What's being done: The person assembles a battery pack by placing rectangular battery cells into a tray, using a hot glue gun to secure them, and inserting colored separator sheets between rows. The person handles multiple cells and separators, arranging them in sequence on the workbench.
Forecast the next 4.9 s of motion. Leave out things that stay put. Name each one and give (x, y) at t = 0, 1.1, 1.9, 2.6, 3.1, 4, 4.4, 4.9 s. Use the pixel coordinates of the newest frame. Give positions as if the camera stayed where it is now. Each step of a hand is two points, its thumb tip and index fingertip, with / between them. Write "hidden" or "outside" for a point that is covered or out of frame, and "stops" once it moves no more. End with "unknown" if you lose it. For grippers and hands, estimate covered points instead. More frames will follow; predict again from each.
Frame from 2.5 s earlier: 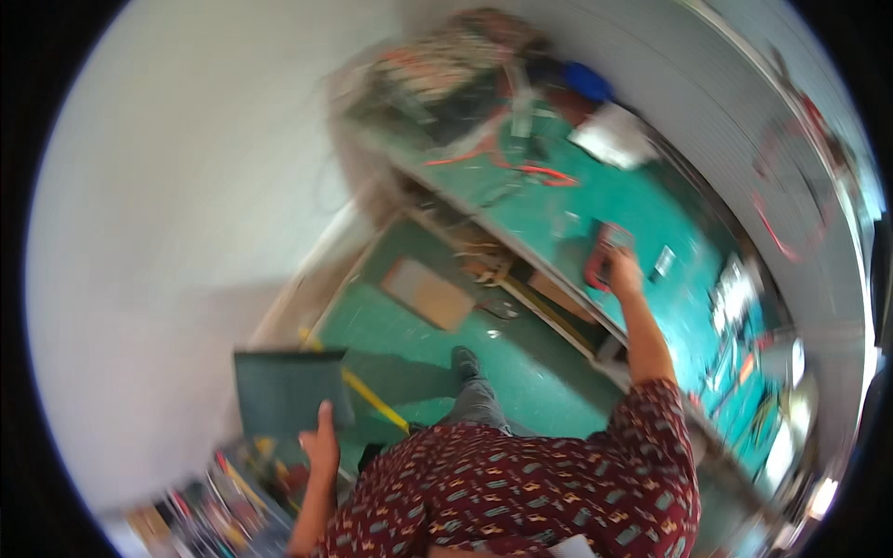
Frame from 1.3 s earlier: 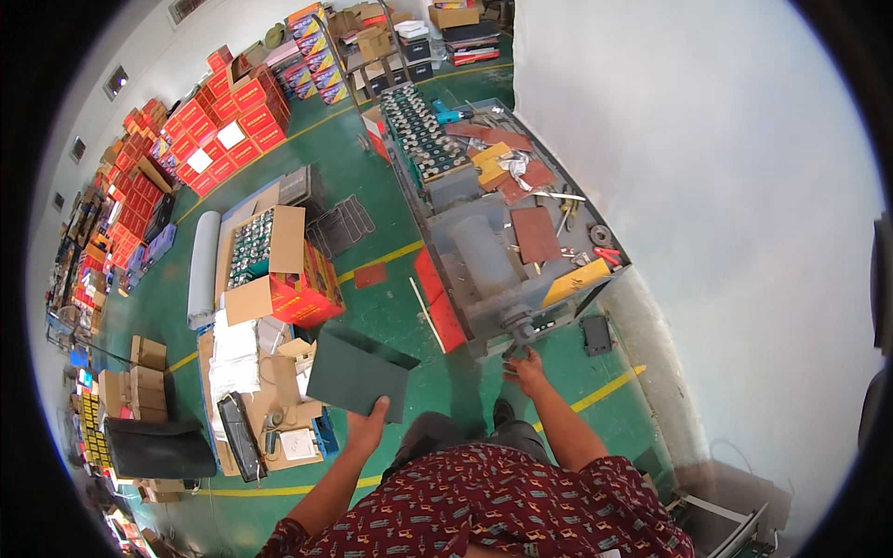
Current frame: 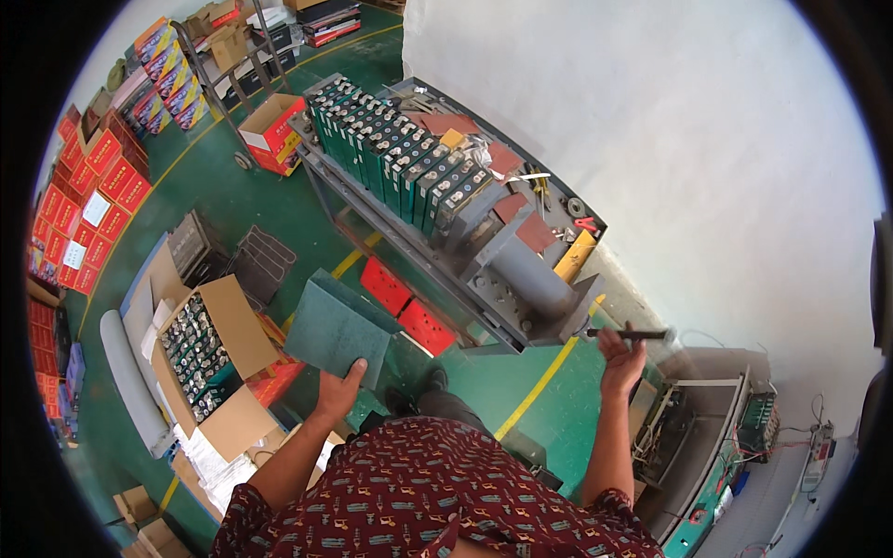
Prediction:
dark green folded insulation sheet: (340, 329) (334, 225) (302, 198) (287, 130) (336, 113) (356, 83) (431, 115) (431, 115)
metal press crank handle: (625, 335) (591, 382) hidden hidden hidden hidden hidden hidden
left hand: (361, 362)/(355, 348) (341, 253)/(341, 242) (314, 209)/(317, 204) (297, 108)/(302, 114) (322, 93)/(322, 93) (340, 86)/(341, 84) (335, 101)/(345, 79) (328, 104)/(336, 87)
right hand: (640, 338)/(627, 321) (640, 419)/(602, 393) (419, 198)/(419, 195) (349, 100)/(367, 105) (350, 103)/(367, 106) (347, 105)/(366, 108) (344, 101)/(354, 91) (341, 104)/(345, 99)

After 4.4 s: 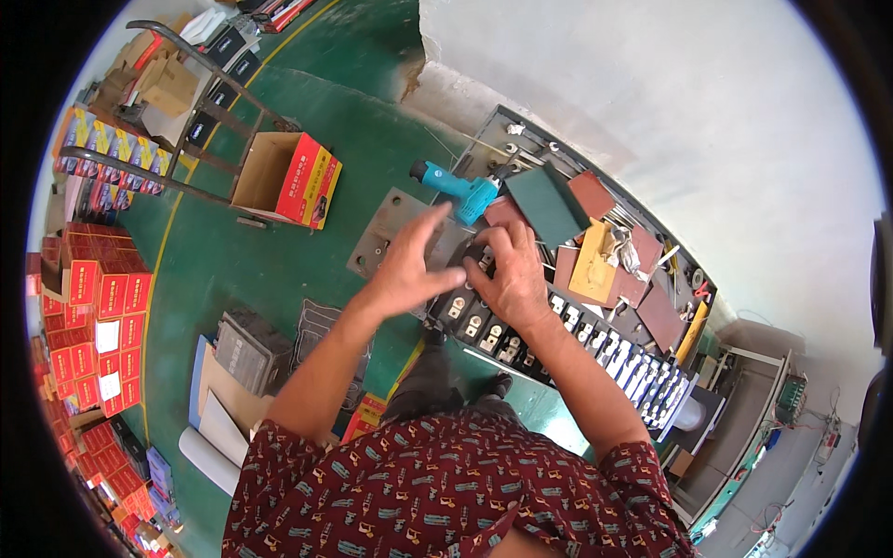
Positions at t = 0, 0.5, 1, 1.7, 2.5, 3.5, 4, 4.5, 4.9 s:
teal rectangular battery cell: (458, 289) (458, 289) (458, 289) (458, 289) (461, 283) (469, 273) (525, 305) (602, 171) (611, 211)
left hand: (460, 275)/(445, 203) (445, 278)/(431, 223) (445, 279)/(429, 234) (439, 282)/(449, 259) (437, 284)/(444, 270) (450, 297)/(453, 280) (521, 165)/(513, 120) (630, 145)/(632, 123) (600, 186)/(602, 170)
right hand: (472, 264)/(483, 241) (471, 273)/(474, 262) (487, 285)/(471, 264) (484, 284)/(468, 259) (486, 283)/(500, 243) (486, 283)/(501, 253) (475, 272)/(492, 242) (481, 286)/(497, 258) (476, 293)/(494, 262)

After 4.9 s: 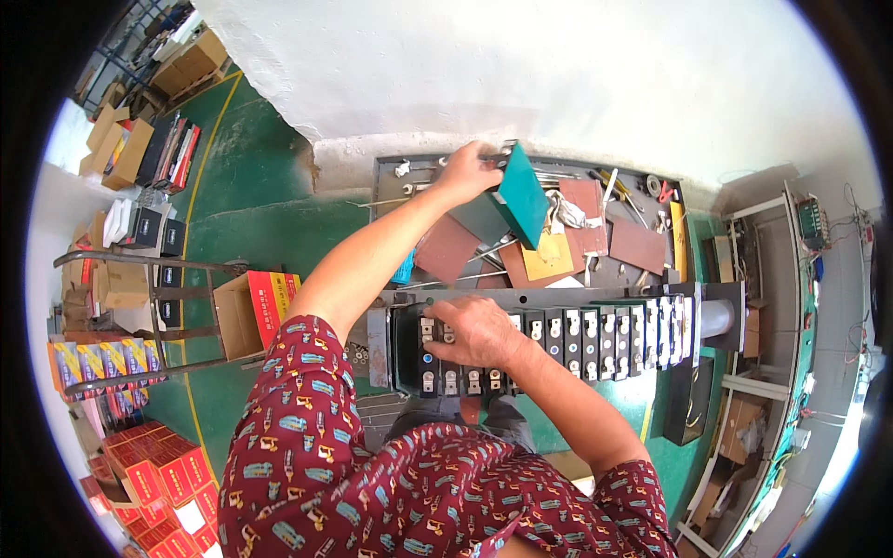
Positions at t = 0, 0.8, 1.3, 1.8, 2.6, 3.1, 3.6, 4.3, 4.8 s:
teal rectangular battery cell: (520, 194) (491, 223) stops
left hand: (499, 177)/(494, 159) (380, 322)/(376, 294) (416, 373)/(400, 349) (418, 371)/(394, 348) (409, 357)/(408, 336) (403, 359)/(409, 330) (396, 321)/(406, 326) (384, 329)/(404, 317) (373, 383)/(376, 359)
right hand: (433, 347)/(434, 313) (425, 332)/(424, 315) (421, 327)/(410, 309) (423, 318)/(421, 292) (420, 323)/(419, 309) (424, 320)/(421, 309) (406, 330)/(405, 322) (408, 329)/(407, 320) (419, 327)/(420, 319)

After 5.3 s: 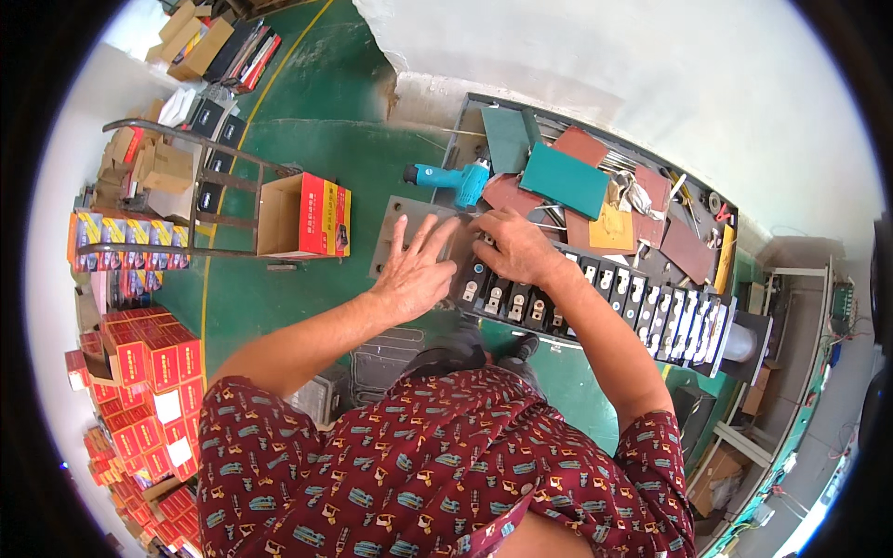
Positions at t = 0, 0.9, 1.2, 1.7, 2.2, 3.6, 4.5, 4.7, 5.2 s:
teal rectangular battery cell: (564, 180) (567, 182) (567, 184) (566, 183) (571, 147) (438, 205) (400, 280) (410, 281) (397, 275)
left hand: (444, 283)/(441, 274) (454, 295)/(448, 279) (453, 299)/(447, 280) (452, 302)/(447, 283) (454, 292)/(443, 279) (352, 202)/(390, 195) (376, 323)/(367, 295) (398, 333)/(380, 310) (392, 334)/(373, 318)
right hand: (480, 246)/(476, 231) (586, 197)/(601, 189) (582, 189)/(597, 183) (585, 188)/(589, 184) (610, 158)/(601, 152) (502, 202)/(487, 191) (535, 168)/(480, 180) (526, 165)/(476, 181) (524, 160)/(469, 175)

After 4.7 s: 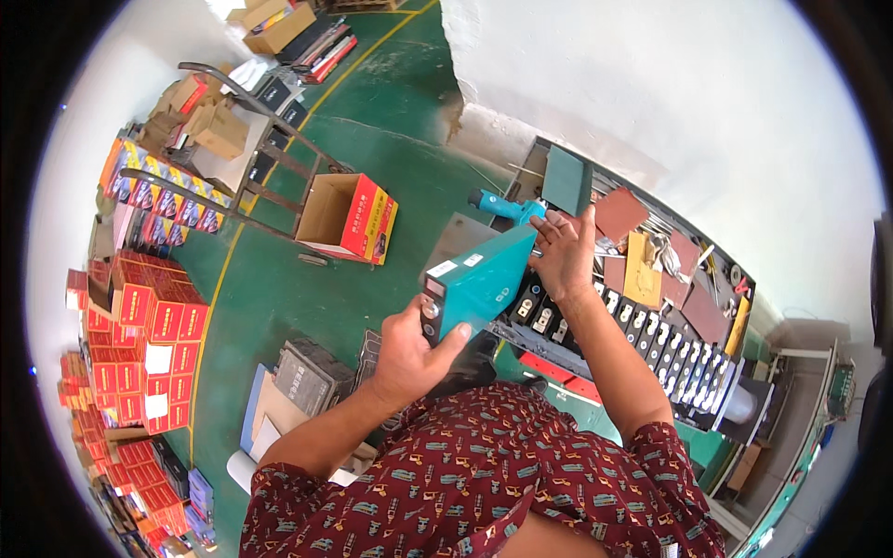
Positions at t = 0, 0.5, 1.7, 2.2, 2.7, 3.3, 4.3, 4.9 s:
teal rectangular battery cell: (483, 282) (486, 282) (484, 298) (472, 296) (461, 295) (452, 302) (394, 289) (469, 298)
left hand: (464, 325)/(451, 301) (457, 325)/(441, 308) (452, 352)/(441, 334) (443, 343)/(431, 321) (437, 346)/(422, 324) (424, 352)/(410, 332) (368, 332)/(356, 317) (441, 349)/(431, 331)
right hand: (592, 206)/(544, 213) (591, 203)/(535, 207) (559, 196)/(519, 202) (511, 228)/(501, 211) (512, 274)/(483, 233) (515, 275)/(481, 246) (514, 265)/(500, 257) (511, 266)/(527, 218)

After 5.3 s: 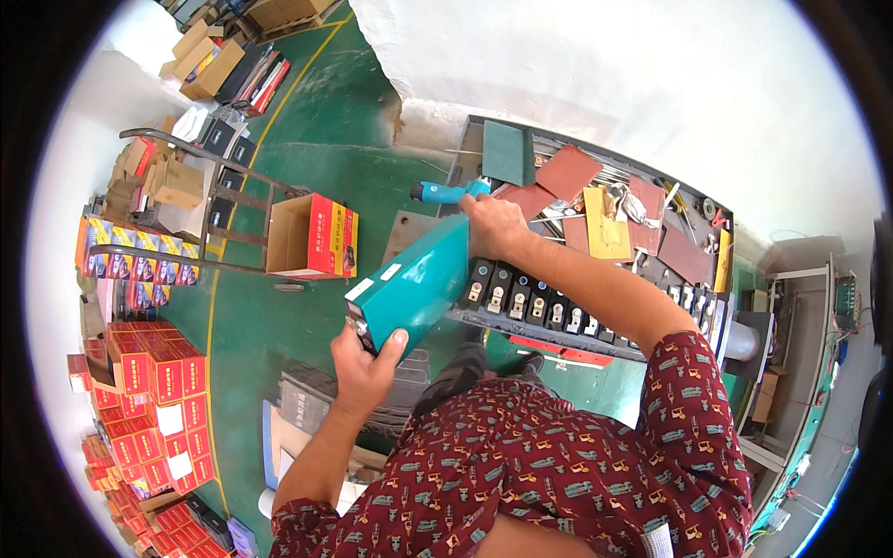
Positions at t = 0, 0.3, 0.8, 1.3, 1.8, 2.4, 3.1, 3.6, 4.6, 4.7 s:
teal rectangular battery cell: (414, 283) (424, 277) (441, 260) (463, 243) (465, 244) (464, 260) stops
left hand: (401, 333)/(384, 308) (400, 307)/(389, 275) (402, 272)/(401, 246) (424, 244)/(421, 238) (459, 263)/(436, 235) (437, 236)/(424, 205) (462, 242)/(452, 211) (496, 258)/(489, 240) (606, 310)/(607, 280) (613, 272)/(614, 246)
right hand: (464, 248)/(472, 211) (475, 231)/(479, 221) (463, 226)/(467, 219) (472, 221)/(466, 221) (470, 220)/(466, 219) (479, 214)/(479, 211) (639, 325)/(636, 318) (600, 365)/(591, 363) (661, 391)/(655, 389) (663, 399)/(658, 397)

